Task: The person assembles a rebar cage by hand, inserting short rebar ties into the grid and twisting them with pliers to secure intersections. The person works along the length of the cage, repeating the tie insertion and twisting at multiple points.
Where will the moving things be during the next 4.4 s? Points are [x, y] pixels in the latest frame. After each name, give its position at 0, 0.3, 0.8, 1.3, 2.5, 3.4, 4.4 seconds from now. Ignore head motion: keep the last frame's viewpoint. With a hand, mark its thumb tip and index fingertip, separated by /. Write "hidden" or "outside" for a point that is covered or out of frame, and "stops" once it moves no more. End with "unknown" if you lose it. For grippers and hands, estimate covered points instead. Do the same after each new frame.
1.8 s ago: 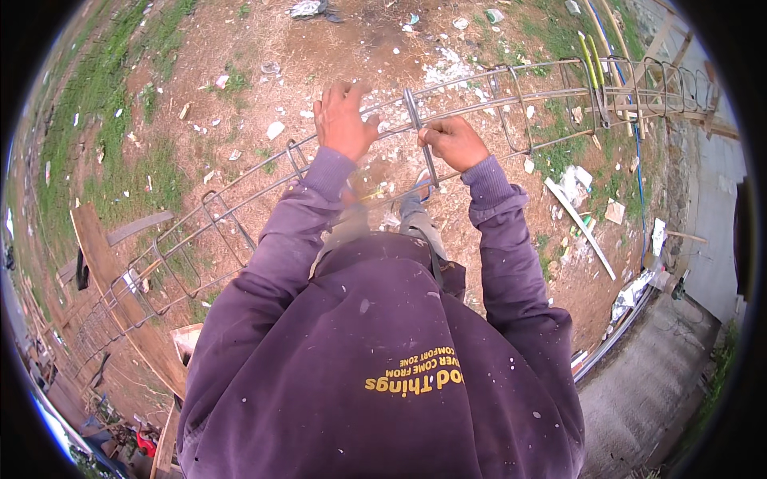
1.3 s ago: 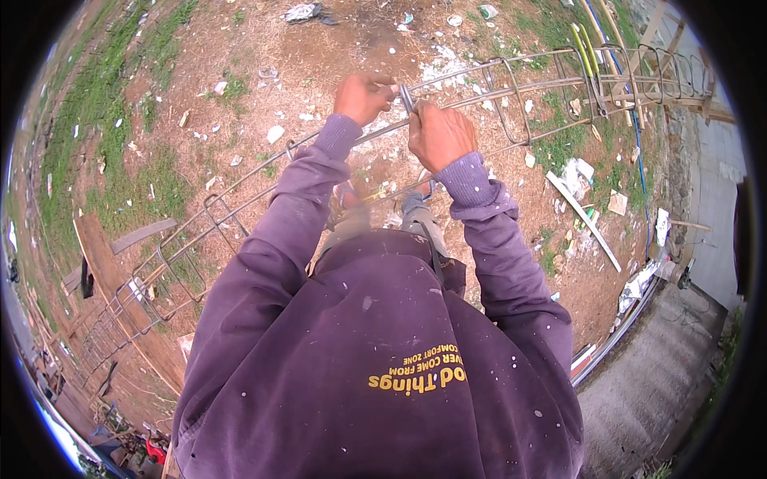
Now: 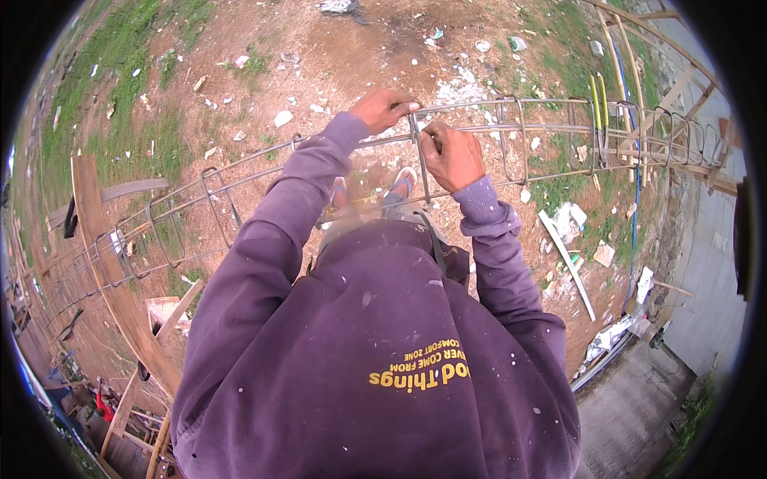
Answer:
thin tie wire: [417, 116] [417, 121] [421, 108] [412, 112] [412, 121] [411, 117] [409, 103]
left hand: [417, 109]/[415, 107] [417, 114]/[413, 110] [417, 112]/[410, 112] [407, 118]/[403, 113] [415, 115]/[412, 109] [413, 111]/[403, 112] [421, 117]/[402, 89]
right hand: [425, 136]/[428, 138] [428, 136]/[431, 138] [432, 101]/[435, 96] [420, 92]/[427, 86] [398, 155]/[405, 143] [424, 147]/[420, 144] [406, 93]/[413, 76]

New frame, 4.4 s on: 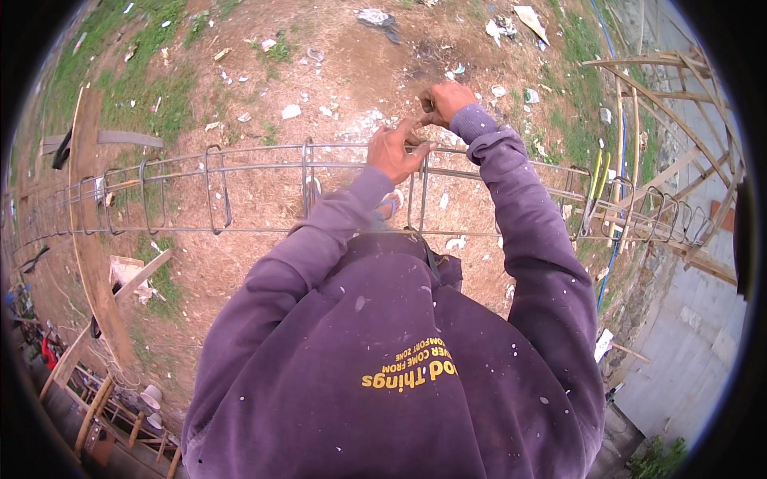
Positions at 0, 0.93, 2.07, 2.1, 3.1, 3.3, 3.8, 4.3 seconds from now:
pliers with yellow-green handles: [594, 192] [599, 185] [552, 210] [549, 210] [513, 138] [477, 114] [462, 97] [499, 70]
left hand: [432, 148]/[421, 118] [415, 137]/[410, 135] [408, 141]/[405, 139] [409, 141]/[405, 139] [410, 132]/[407, 112] [412, 131]/[406, 108] [420, 128]/[409, 110] [506, 73]/[470, 32]
right hand: [423, 121]/[433, 108] [589, 183]/[605, 197] [570, 210]/[556, 224] [562, 212]/[549, 227] [498, 130]/[505, 106] [462, 104]/[472, 82] [454, 85]/[438, 76] [439, 75]/[437, 78]

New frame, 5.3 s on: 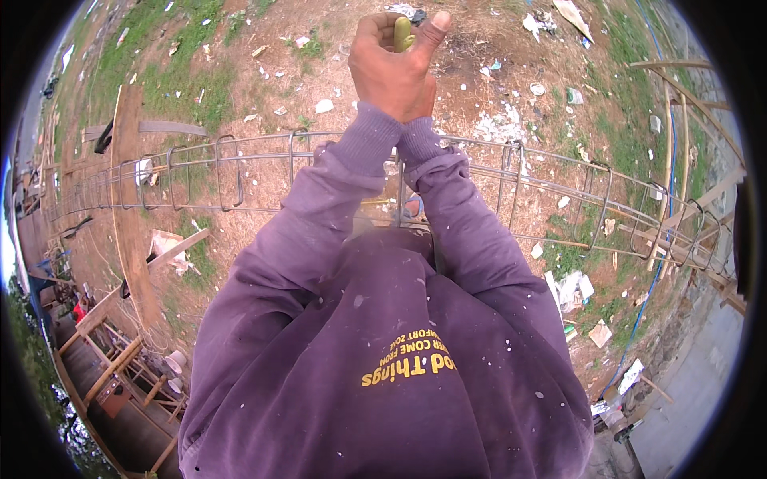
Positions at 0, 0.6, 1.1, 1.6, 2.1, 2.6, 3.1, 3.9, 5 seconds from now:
pliers with yellow-green handles: [404, 36] [388, 88] [401, 88] [400, 92] [387, 96] [390, 86] [475, 156] [233, 219] [382, 207]
left hand: [446, 28]/[409, 31] [454, 79]/[438, 98] [435, 44]/[425, 48] [442, 39]/[434, 48] [402, 29]/[412, 39] [438, 16]/[443, 38] [420, 217]/[409, 152] [158, 263]/[161, 254] [176, 181]/[187, 175]
right hand: [367, 81]/[391, 57] [380, 136]/[368, 105] [382, 97]/[385, 83] [367, 95]/[372, 83] [359, 107]/[371, 94] [362, 100]/[368, 90] [457, 129]/[440, 131] [223, 192]/[228, 183] [388, 222]/[408, 219]

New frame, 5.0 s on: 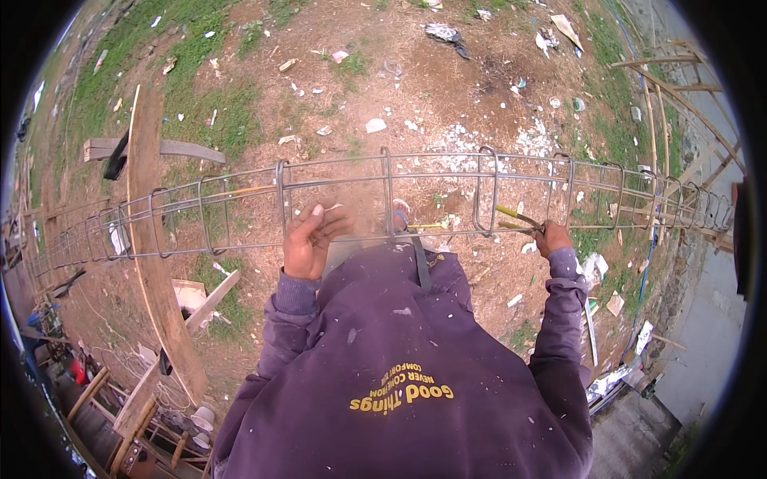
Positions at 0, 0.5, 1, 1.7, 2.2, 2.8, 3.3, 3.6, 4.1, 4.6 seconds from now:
thin tie wire: hidden [340, 212] [326, 230] [304, 231] [295, 246] [300, 244] [384, 189] [385, 177] [385, 160] [389, 161]
left hand: [316, 210]/[330, 201] [335, 193]/[353, 186] [320, 203]/[329, 170] [281, 221]/[288, 207] [252, 196]/[270, 185] [266, 189]/[280, 192] [353, 165]/[350, 148] [343, 172]/[349, 149] [378, 154]/[374, 147] [391, 153]/[392, 150]
right hand: [533, 235]/[544, 230] [333, 217]/[338, 211] [341, 224]/[329, 230] [327, 241]/[318, 249] [315, 245]/[310, 253] [323, 249]/[319, 255] [397, 192]/[408, 203] [376, 160]/[386, 153] [395, 171]/[402, 179] [383, 175]/[390, 181]

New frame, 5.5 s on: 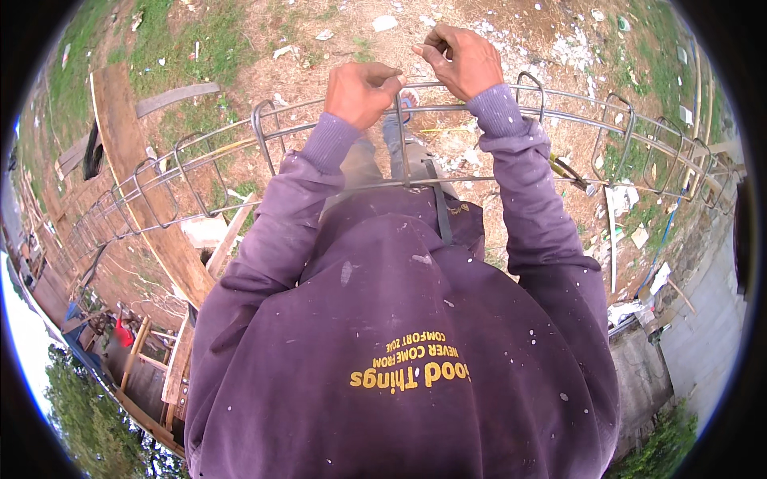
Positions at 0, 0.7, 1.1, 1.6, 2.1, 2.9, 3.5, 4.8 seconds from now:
pliers with yellow-green handles: [570, 175] [570, 175] [570, 175] [570, 175] [570, 175] [564, 166] [600, 191] [420, 27]
thin tie wire: [407, 67] [407, 78] [415, 80] [400, 66] [396, 77] [398, 75] [397, 75] [393, 85]
left hand: [401, 81]/[394, 76] [399, 76]/[395, 70] [409, 77]/[405, 71] [412, 84]/[402, 79] [392, 79]/[386, 62] [405, 67]/[390, 76] [395, 75]/[395, 59] [389, 91]/[384, 74]
right hand: [418, 53]/[432, 49] [414, 94]/[418, 84] [424, 99]/[431, 90] [388, 16]/outside [414, 80]/[411, 62] [580, 176]/[593, 179] [585, 200]/[573, 152] [422, 8]/outside

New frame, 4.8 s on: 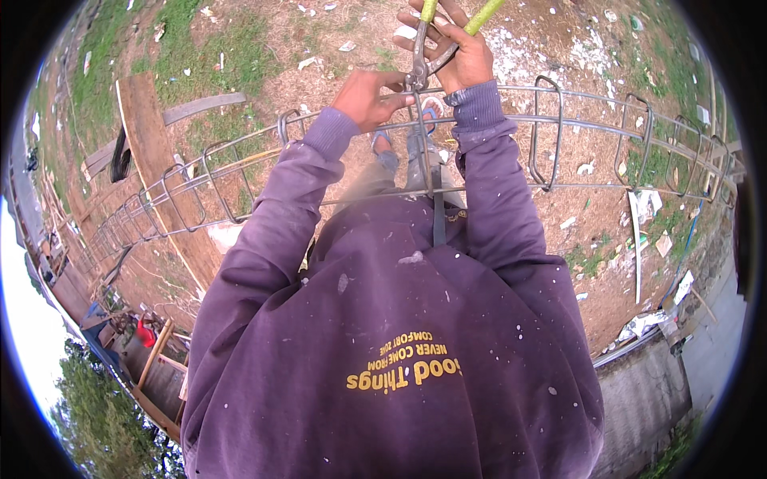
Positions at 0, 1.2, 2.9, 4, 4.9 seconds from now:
pliers with yellow-green handles: [437, 36] [441, 39] [454, 47] outside [481, 11]
left hand: [411, 100]/[406, 84] [409, 89]/[412, 67] [560, 61]/[528, 12] [537, 8]/outside [526, 48]/[492, 32]
right hand: [437, 18]/outside [429, 8]/[422, 19] [377, 37]/[397, 25] [405, 25]/[433, 17] [405, 22]/[433, 13]

